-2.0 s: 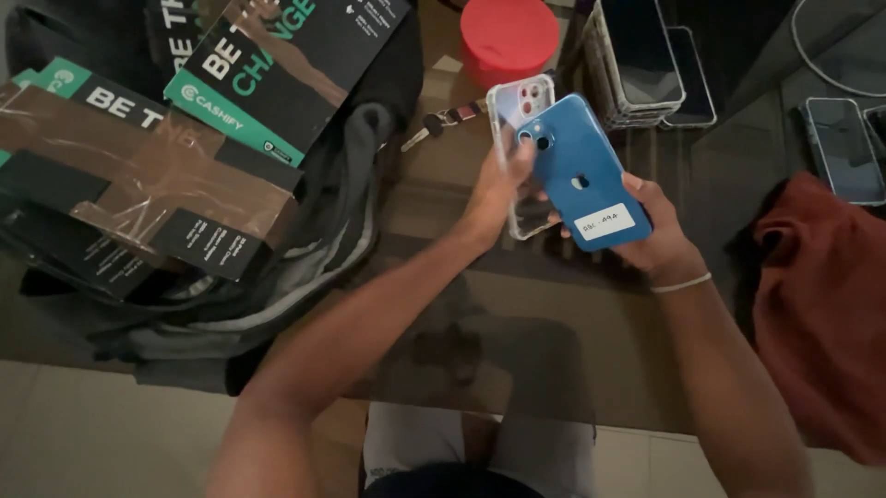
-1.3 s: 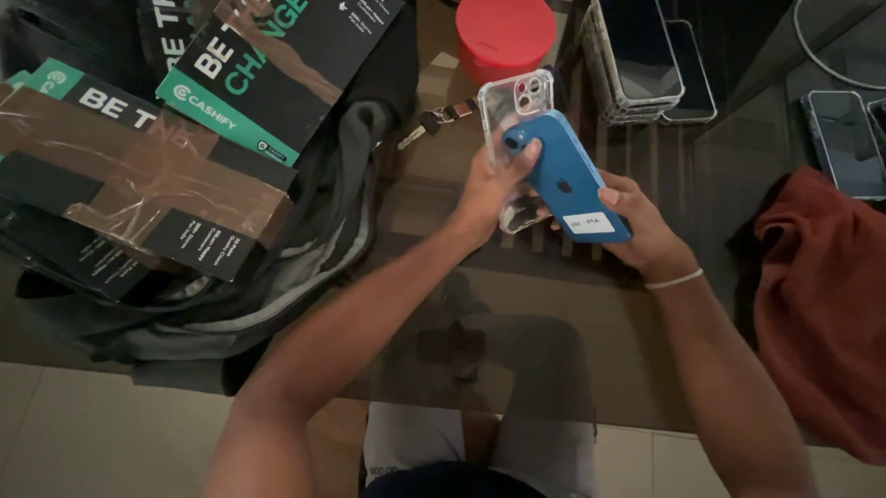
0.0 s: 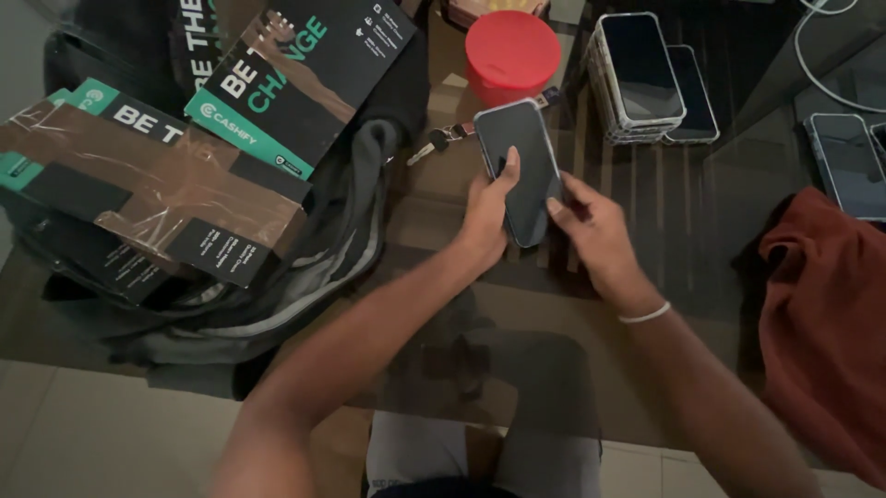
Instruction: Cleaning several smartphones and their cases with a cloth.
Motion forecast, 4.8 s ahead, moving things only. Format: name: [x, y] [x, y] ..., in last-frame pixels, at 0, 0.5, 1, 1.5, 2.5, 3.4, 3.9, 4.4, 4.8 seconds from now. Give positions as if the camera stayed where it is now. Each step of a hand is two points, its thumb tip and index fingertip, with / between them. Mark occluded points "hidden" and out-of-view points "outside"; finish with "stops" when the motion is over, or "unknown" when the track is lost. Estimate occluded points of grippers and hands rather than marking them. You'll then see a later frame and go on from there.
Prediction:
blue iPhone with white label: [519, 172] [539, 176] [592, 143] [610, 162] [562, 186] outside [879, 158] [875, 136] [868, 133]
clear phone case with bumper corners: [519, 172] [539, 176] [592, 143] [610, 162] [562, 186] outside [879, 158] [875, 136] [868, 133]
left hand: [511, 153]/[529, 152] [485, 129]/[503, 127] [512, 155]/[507, 135] [535, 170]/[533, 158] [515, 155]/[525, 151] [563, 185]/[576, 165] [557, 192]/[576, 190] [561, 196]/[578, 197] [554, 199]/[573, 199]
right hand: [551, 204]/[554, 166] [574, 184]/[562, 167] [619, 166]/[609, 152] [648, 154]/[642, 144] [554, 223]/[576, 147] [856, 145]/outside [812, 177]/outside [803, 152]/outside outside

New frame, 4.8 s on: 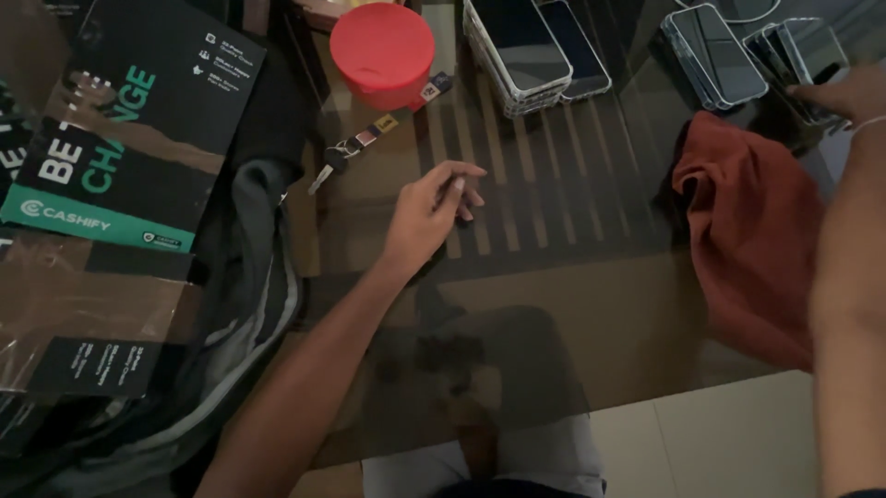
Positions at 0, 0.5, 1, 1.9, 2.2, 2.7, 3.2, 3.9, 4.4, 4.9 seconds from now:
blue iPhone with white label: [822, 58] [535, 123] [500, 213] [447, 172] [420, 143] [445, 145] [467, 173] [467, 176] [448, 177] [435, 169]
clear phone case: [822, 58] hidden [489, 218] [445, 173] [414, 144] [443, 144] [467, 173] [468, 176] [454, 175] [438, 168]
rust-red cloth: [752, 232] [752, 232] [752, 232] [560, 189] [541, 213] [556, 206] [570, 199] [580, 184] [581, 203] [537, 214]
left hand: [462, 180]/[481, 174] [474, 191]/[476, 143] [501, 229]/[507, 174] [424, 160]/[462, 158] [391, 136]/[455, 125] [426, 162]/[462, 146] [441, 167]/[478, 174] [439, 155]/[469, 144] [443, 158]/[470, 156] [413, 151]/[416, 127]
right hand: [790, 94]/[846, 84] [687, 87]/[642, 80] [546, 178]/[515, 162] [484, 165]/[463, 107] [446, 231]/[419, 201] [444, 214]/[426, 165] [464, 181]/[448, 136] [496, 126]/[507, 91] [471, 164]/[474, 101] [479, 201]/[479, 149]

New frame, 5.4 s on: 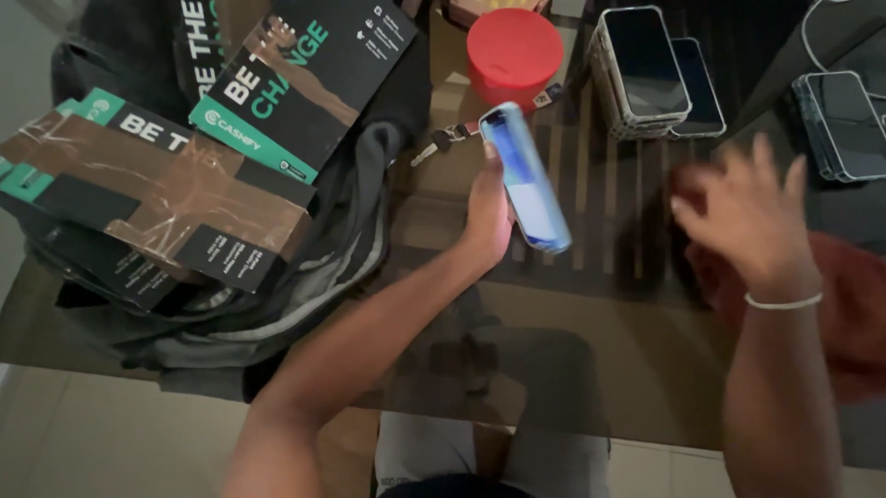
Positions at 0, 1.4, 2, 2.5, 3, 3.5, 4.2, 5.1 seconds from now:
blue iPhone with white label: [526, 177] [546, 201] [532, 228] [588, 191] [528, 172] [539, 178] [543, 198] [585, 207]
clear phone case: [526, 177] [551, 192] [539, 182] [491, 184] [504, 185] stops
rust-red cloth: [796, 290] [815, 294] [815, 294] [815, 294] [815, 294] [778, 255] [621, 225] [711, 220]
left hand: [485, 150]/[522, 163] [524, 173]/[540, 168] [519, 150]/[532, 154] [550, 184]/[554, 132] [519, 151]/[558, 147] [503, 142]/[566, 144] [503, 157]/[562, 157] [582, 245]/[593, 193]
right hand: [676, 194]/[682, 178] [577, 202]/[576, 207] [542, 219]/[558, 210] [652, 164]/[619, 152] [655, 165]/[637, 141] [742, 218]/[748, 177] [540, 213]/[529, 172] [677, 137]/[690, 115]

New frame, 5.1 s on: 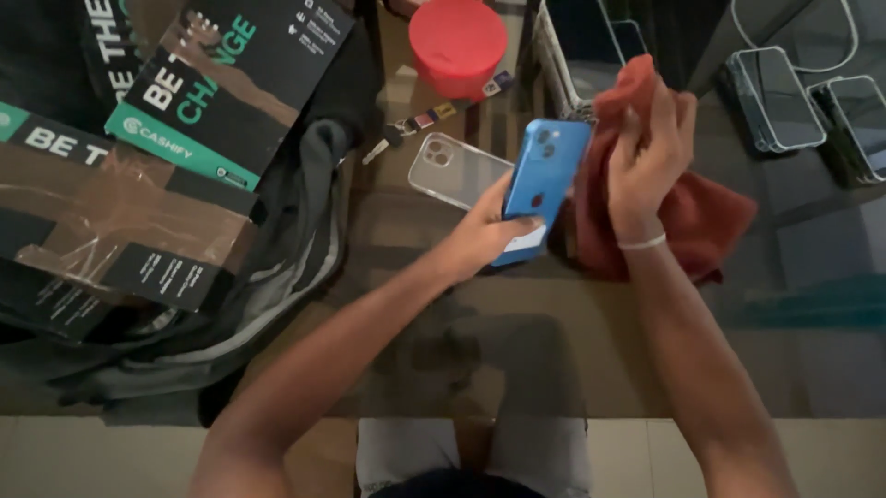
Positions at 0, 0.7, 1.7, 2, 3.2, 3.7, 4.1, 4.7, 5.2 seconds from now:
blue iPhone with white label: [540, 191] [526, 155] [524, 160] [546, 200] [486, 204] [486, 223] [513, 213] [477, 162] [531, 146]
rust-red cloth: [659, 194] [590, 197] [604, 216] [617, 216] [577, 245] [588, 233] [657, 223] [752, 240] [752, 240]
left hand: [540, 229]/[546, 176] [537, 218]/[528, 136] [534, 227]/[528, 138] [523, 240]/[568, 173] [451, 150]/[508, 145] [477, 165]/[516, 166] [512, 211]/[543, 207] [457, 136]/[464, 133] [493, 156]/[511, 150]
right hand: [621, 115]/[632, 92] [510, 226]/[509, 205] [509, 222]/[502, 197] [598, 166]/[580, 153] [479, 221]/[465, 170] [506, 184]/[510, 132] [587, 136]/[573, 109] [492, 198]/[486, 160] [565, 151]/[528, 158]

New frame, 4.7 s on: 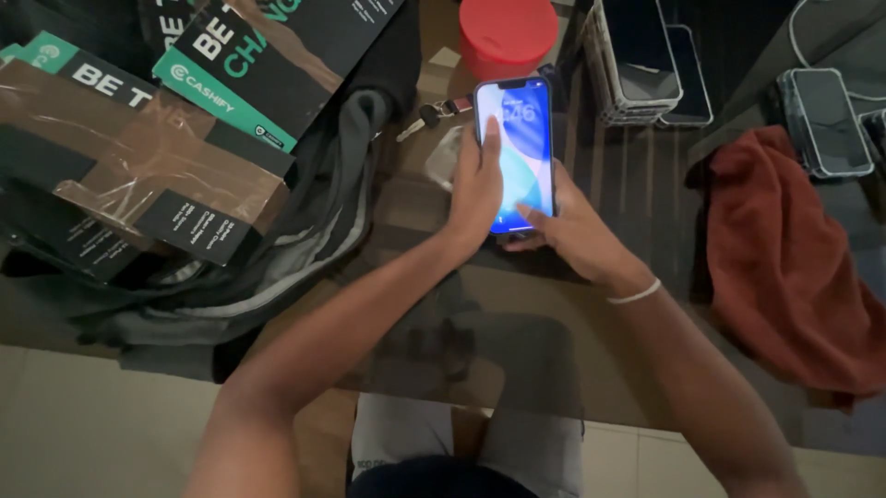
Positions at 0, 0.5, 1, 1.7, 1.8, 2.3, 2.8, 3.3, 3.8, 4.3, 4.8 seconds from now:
blue iPhone with white label: [515, 155] [573, 145] [599, 173] [577, 153] [573, 149] [601, 171] [604, 175] [572, 162] [572, 152] stops
left hand: [498, 126]/[503, 124] [532, 151]/[551, 146] [547, 168]/[573, 180] [531, 154]/[563, 164] [526, 151]/[561, 160] [545, 170]/[571, 179] [554, 175]/[577, 184] [550, 173]/[560, 148] [548, 197]/[536, 124] [530, 192]/[539, 125] [531, 197]/[545, 135]
right hand: [527, 194]/[524, 154] [608, 153]/[567, 157] [663, 142]/[651, 107] [561, 199]/[647, 86] [564, 199]/[629, 104] [622, 146]/[648, 103] [613, 150]/[654, 111] [616, 152]/[582, 130] [604, 157]/[580, 125] [586, 159]/[581, 124] [595, 156]/[582, 130]

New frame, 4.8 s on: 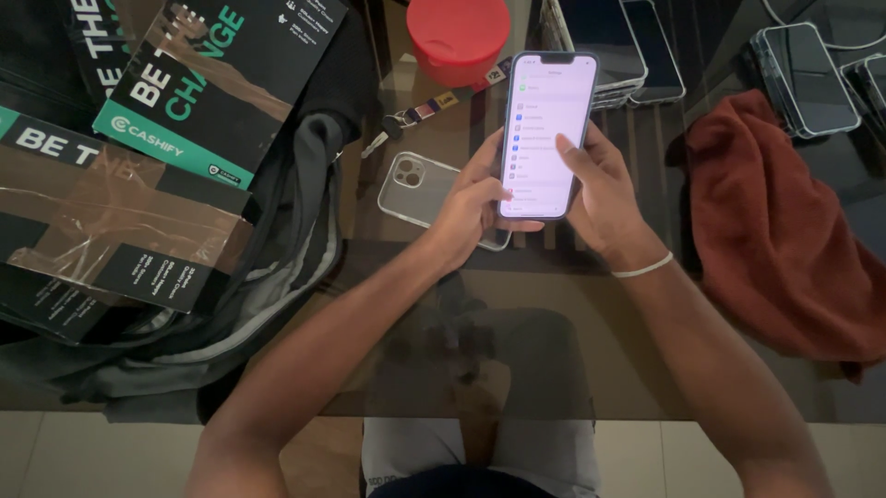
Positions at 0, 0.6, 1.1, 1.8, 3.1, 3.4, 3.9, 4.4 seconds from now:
blue iPhone with white label: [545, 136] [544, 135] [545, 135] [546, 131] [561, 147] stops
left hand: [503, 192]/[513, 126] [484, 142]/[512, 125] [486, 141]/[515, 124] [483, 139]/[516, 122] [515, 200]/[529, 136] [511, 201]/[526, 135] [505, 201]/[527, 136] [519, 197]/[526, 135]
right hand: [564, 143]/[549, 117] [563, 142]/[546, 113] [566, 141]/[547, 117] [541, 171]/[542, 118] [612, 122]/[579, 111] [620, 123]/[575, 120] [567, 156]/[567, 117] [616, 123]/[573, 112]

